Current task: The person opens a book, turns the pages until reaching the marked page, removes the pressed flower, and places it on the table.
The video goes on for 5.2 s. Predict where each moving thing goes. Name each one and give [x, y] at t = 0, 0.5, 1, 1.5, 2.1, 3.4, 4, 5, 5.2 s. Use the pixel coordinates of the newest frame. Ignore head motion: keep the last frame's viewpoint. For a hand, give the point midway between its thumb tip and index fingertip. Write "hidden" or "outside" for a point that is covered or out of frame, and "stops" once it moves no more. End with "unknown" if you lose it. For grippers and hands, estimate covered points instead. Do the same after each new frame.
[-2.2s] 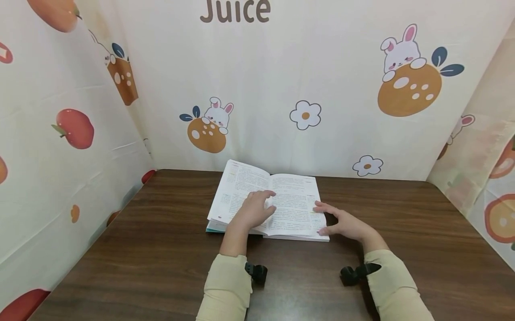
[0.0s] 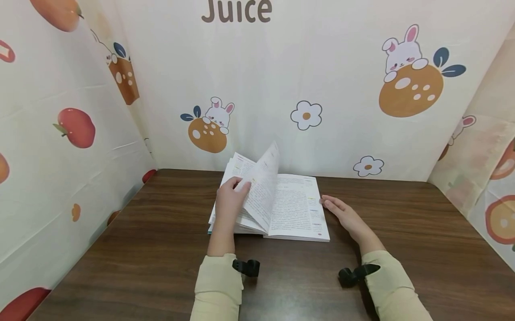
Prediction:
left hand: [248, 183] [231, 191] [221, 205] [220, 213] [220, 216] [261, 205] [263, 212] [266, 208] [266, 207]

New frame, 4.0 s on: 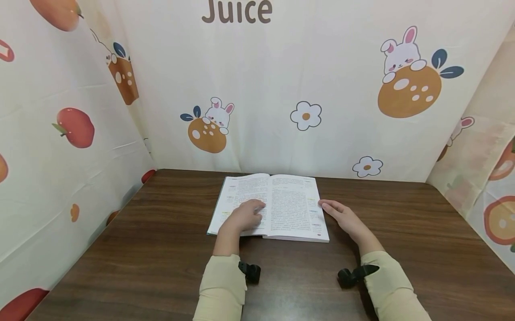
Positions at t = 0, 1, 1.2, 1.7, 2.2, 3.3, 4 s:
left hand: [263, 212] [265, 209] [266, 207] [267, 205] [268, 202] [300, 228] [300, 227]

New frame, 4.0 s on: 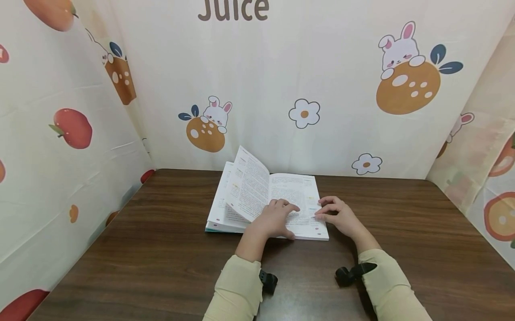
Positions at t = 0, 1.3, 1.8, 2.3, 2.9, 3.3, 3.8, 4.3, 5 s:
left hand: [299, 225] [302, 209] [282, 191] [242, 185] [224, 195] [218, 204] [219, 216] [221, 218] [226, 218]
right hand: [317, 218] [326, 195] [325, 197] [324, 199] [322, 201] [321, 202] stops

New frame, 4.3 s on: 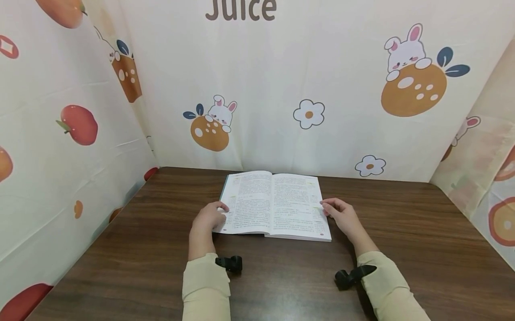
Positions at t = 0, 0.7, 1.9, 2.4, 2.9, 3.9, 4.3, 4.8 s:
left hand: [224, 217] [229, 217] [274, 200] [275, 203] [290, 212] [304, 225] [299, 207] [258, 183]
right hand: [323, 204] [323, 206] [321, 224] [320, 226] [320, 226] [329, 199] stops

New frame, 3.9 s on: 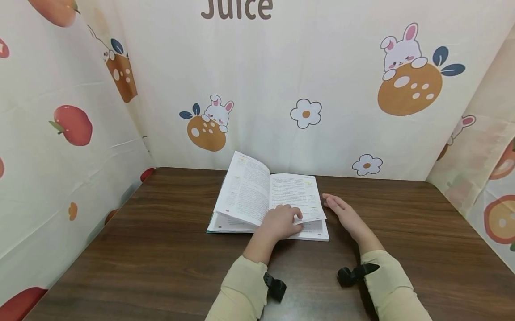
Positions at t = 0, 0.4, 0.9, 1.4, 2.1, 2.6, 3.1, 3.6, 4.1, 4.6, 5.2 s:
left hand: [301, 224] [296, 206] [255, 183] [231, 190] [218, 214] [218, 219] [225, 206] [259, 207] [258, 213] [260, 209] [264, 207]

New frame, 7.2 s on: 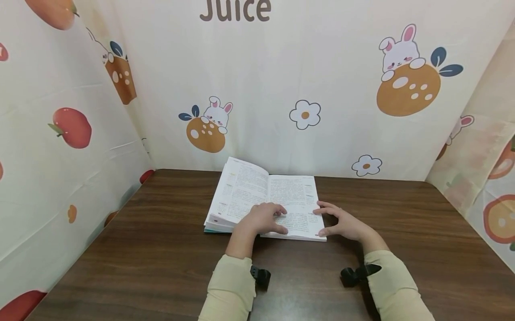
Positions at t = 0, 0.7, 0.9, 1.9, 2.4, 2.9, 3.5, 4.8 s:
left hand: [287, 225] [294, 231] [294, 229] [291, 218] [279, 204] [243, 187] [220, 214] [234, 213]
right hand: [317, 224] [317, 216] [317, 214] [329, 198] [329, 198] [329, 198] [329, 200] [306, 202]

